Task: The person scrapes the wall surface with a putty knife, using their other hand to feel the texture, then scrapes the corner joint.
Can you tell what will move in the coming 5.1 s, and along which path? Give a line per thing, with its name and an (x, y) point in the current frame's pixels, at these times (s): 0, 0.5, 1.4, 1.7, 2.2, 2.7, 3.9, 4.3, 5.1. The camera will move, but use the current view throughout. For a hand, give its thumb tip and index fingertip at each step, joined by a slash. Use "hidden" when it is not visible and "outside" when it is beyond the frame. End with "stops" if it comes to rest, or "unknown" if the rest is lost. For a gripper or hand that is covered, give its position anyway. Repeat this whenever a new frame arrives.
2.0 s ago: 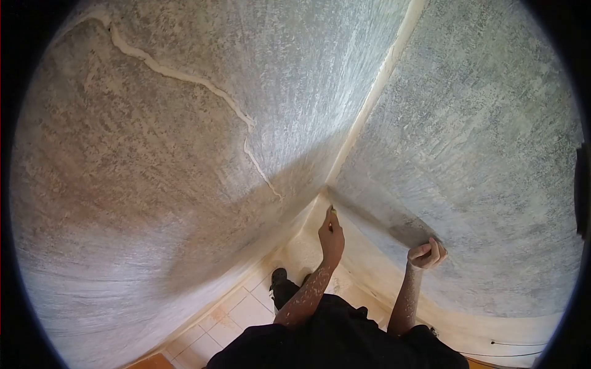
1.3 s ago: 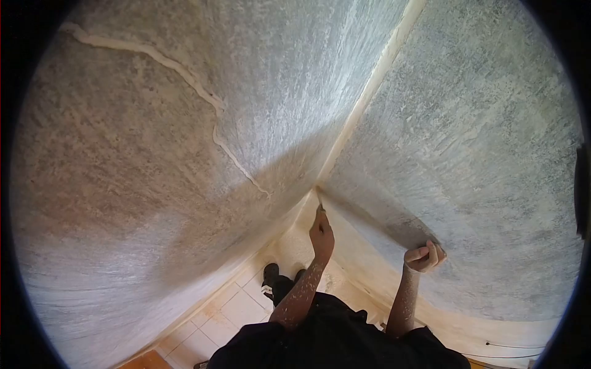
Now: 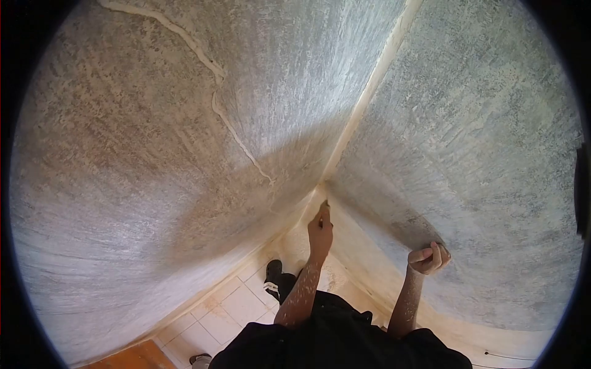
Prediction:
metal putty knife with yellowish handle: (326, 203) (330, 208) (321, 200) (323, 201) (324, 203) (324, 205) (320, 197) (322, 198) (326, 187)
left hand: (327, 210)/(328, 202) (331, 212)/(333, 208) (325, 208)/(325, 203) (326, 210)/(325, 203) (327, 209)/(328, 205) (327, 214)/(326, 208) (318, 207)/(317, 195) (320, 208)/(319, 195) (326, 200)/(325, 186)
right hand: (430, 250)/(432, 244) (430, 249)/(432, 243) (355, 224)/(356, 222) (355, 225)/(355, 222) (355, 225)/(356, 222) (356, 227)/(356, 223) (357, 225)/(357, 222) stops

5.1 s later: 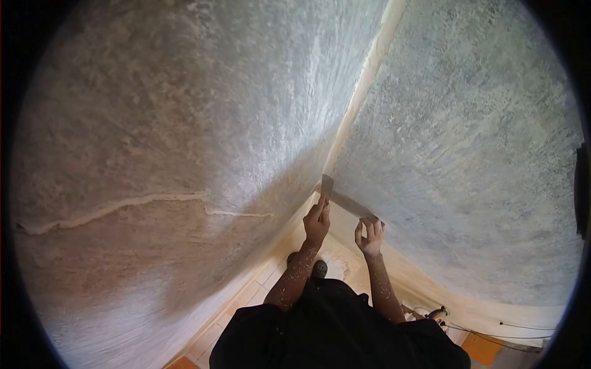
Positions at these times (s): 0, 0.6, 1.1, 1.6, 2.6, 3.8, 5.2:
metal putty knife with yellowish handle: (324, 194) (320, 210) (316, 209) (320, 212) (326, 209) (317, 210) (317, 209)
left hand: (326, 206)/(323, 194) (322, 219)/(319, 207) (316, 219)/(315, 210) (322, 220)/(322, 212) (330, 215)/(329, 207) (313, 216)/(322, 216) (314, 213)/(321, 212)

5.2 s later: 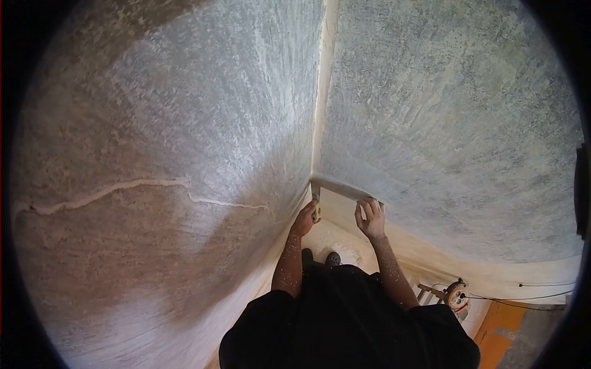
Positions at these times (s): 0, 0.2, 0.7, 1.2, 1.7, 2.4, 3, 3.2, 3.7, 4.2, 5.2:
metal putty knife with yellowish handle: (316, 199) (318, 200) (317, 195) (319, 180) (318, 186) (316, 187) (316, 188) (315, 189) (316, 175) (315, 190) (316, 186)
left hand: (313, 204)/(320, 202) (316, 206)/(323, 206) (316, 201)/(321, 207) (319, 190)/(322, 200) (315, 194)/(317, 205) (314, 195)/(318, 204) (314, 195)/(319, 203) (314, 196)/(317, 206) (314, 183)/(316, 197) (314, 195)/(315, 209) (311, 194)/(318, 204)

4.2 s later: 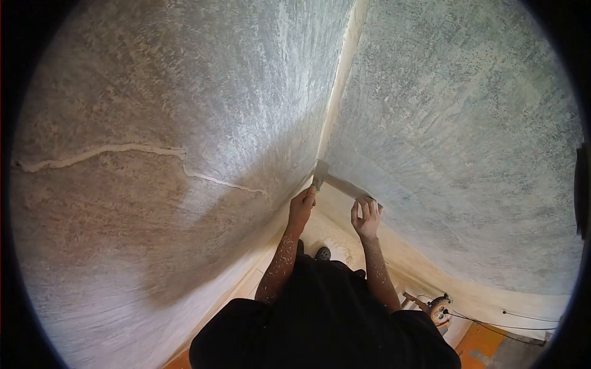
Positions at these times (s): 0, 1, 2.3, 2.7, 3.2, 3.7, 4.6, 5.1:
left hand: (315, 187)/(314, 201) (312, 186)/(318, 197) (316, 186)/(321, 192) (317, 184)/(320, 198) (316, 184)/(321, 196) (315, 185)/(319, 197) (314, 189)/(317, 202) (311, 189)/(311, 204)

